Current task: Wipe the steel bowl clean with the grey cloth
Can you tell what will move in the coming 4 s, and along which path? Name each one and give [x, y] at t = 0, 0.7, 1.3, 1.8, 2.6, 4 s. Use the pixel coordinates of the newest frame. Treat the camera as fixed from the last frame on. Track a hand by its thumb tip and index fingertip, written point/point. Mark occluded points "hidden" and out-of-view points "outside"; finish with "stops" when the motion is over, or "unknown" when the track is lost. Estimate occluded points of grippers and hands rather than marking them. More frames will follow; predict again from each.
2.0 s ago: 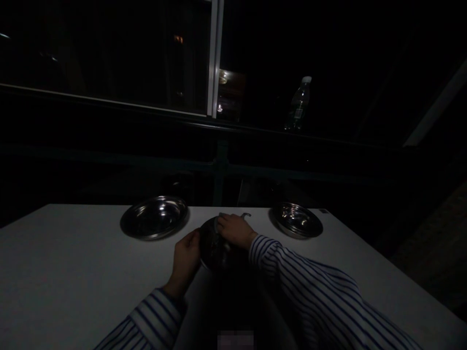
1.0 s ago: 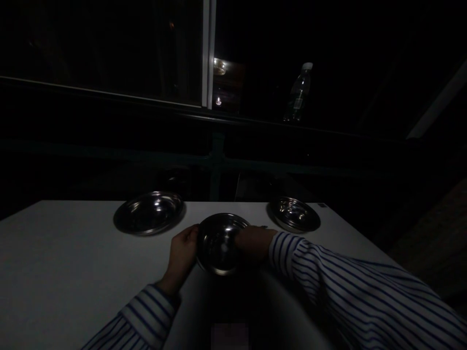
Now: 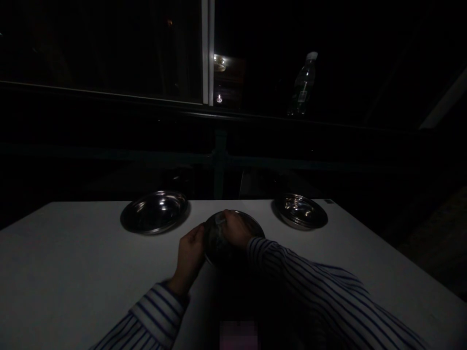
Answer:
grey cloth: [218, 233] [214, 255] [212, 253] [211, 251] hidden [210, 237]
left hand: [207, 226]/[212, 225] [198, 229]/[203, 226] [201, 227]/[206, 225] stops
right hand: [224, 225]/[219, 220] [214, 262]/[203, 257] [236, 271]/[225, 271] [208, 251]/[202, 248] [237, 259]/[228, 256] [215, 229]/[209, 227]

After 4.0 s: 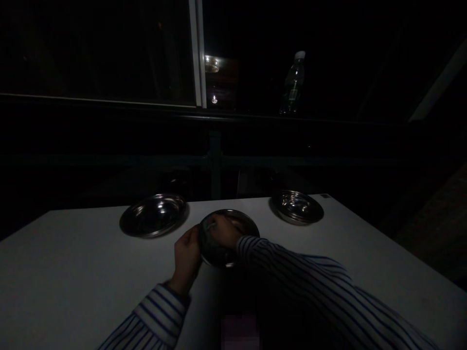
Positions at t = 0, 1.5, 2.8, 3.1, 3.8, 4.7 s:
steel bowl: [229, 239] [228, 240] [231, 241] [232, 242] [228, 244] [232, 249]
grey cloth: [209, 236] [237, 242] [218, 233] [222, 233] [237, 235] [216, 248]
left hand: [200, 227]/[206, 225] [201, 226]/[206, 224] [202, 227]/[207, 226] [201, 227]/[207, 227] [197, 220]/[202, 225] [190, 244]/[197, 252]
right hand: [214, 228]/[208, 227] [246, 253]/[242, 251] [224, 235]/[217, 231] [233, 263]/[227, 259] [237, 223]/[233, 219] [225, 258]/[213, 243]

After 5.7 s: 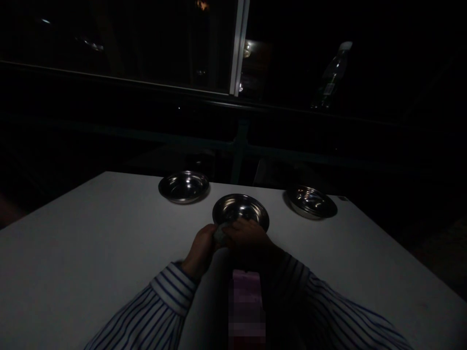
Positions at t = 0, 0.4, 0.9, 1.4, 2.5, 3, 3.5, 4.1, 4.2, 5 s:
steel bowl: [241, 217] [241, 218] [242, 218] [242, 219] [238, 221] [237, 223] stops
grey cloth: [222, 235] [222, 236] [223, 237] [222, 237] [235, 247] hidden hidden hidden hidden [224, 252]
left hand: [225, 235]/[223, 233] [221, 227]/[220, 231] [222, 223]/[222, 232] [219, 223]/[217, 231] [214, 221]/[211, 212] [211, 220]/[208, 213] stops
right hand: [227, 238]/[225, 233] [226, 239]/[224, 235] [226, 242]/[224, 237] [223, 238]/[222, 237] [234, 251]/[230, 248] [235, 252]/[229, 246] [238, 258]/[231, 247] [233, 260]/[225, 248] [233, 260]/[223, 249] [237, 259]/[229, 252]

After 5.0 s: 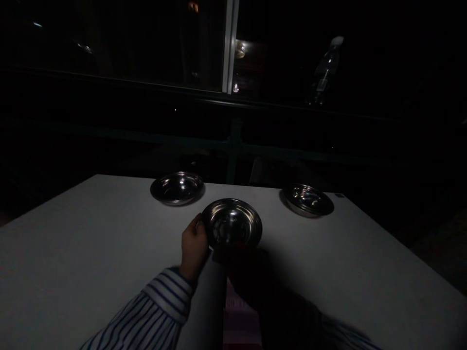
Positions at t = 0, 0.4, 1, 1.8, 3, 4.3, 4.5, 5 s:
grey cloth: [220, 255] [226, 254] [235, 253] hidden hidden [264, 234] [262, 221] [256, 212]
right hand: [233, 261]/[224, 254] [241, 261]/[234, 251] [243, 262]/[234, 253] [252, 261]/[245, 248] [256, 260]/[252, 247] [267, 239]/[261, 232] [263, 220]/[259, 221] [257, 209]/[251, 210]

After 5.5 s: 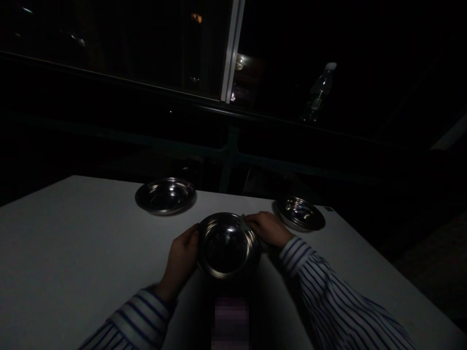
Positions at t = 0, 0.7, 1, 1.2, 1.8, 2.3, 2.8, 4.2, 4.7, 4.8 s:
steel bowl: [228, 246] [228, 245] [231, 245] [231, 244] [232, 248] [230, 247] [226, 248] hidden [225, 234] [225, 234]
grey cloth: [247, 224] [239, 218] [252, 228] [238, 218] [227, 217] [219, 216] [197, 228] [204, 250] [247, 246] [258, 242]
left hand: [200, 230]/[202, 225] [199, 230]/[202, 225] [200, 230]/[201, 227] [199, 228]/[204, 225] [200, 229]/[207, 228] [199, 228]/[207, 228] [184, 223]/[189, 223] unknown
right hand: [247, 224]/[243, 228] [242, 217]/[236, 220] [253, 226]/[246, 230] [239, 215]/[233, 218] [230, 217]/[226, 221] [219, 213]/[215, 216] [199, 227]/[194, 231] [203, 267]/[198, 265] [253, 252]/[244, 256] [264, 241]/[251, 239]

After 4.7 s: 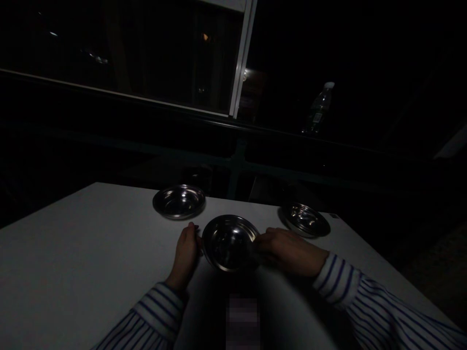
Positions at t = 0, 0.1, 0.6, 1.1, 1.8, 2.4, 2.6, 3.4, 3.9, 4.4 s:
grey cloth: [257, 249] [267, 245] [285, 250] [286, 245] [287, 223] [288, 228] [288, 225] [291, 218] [295, 223] [316, 224]
right hand: [263, 254]/[254, 258] [272, 244]/[260, 243] [283, 234]/[278, 226] [286, 231]/[281, 220] [293, 210]/[286, 200] [294, 210]/[286, 203] [304, 205]/[297, 197] [291, 216]/[282, 208] [320, 203]/[310, 200] [342, 198]/[330, 196]

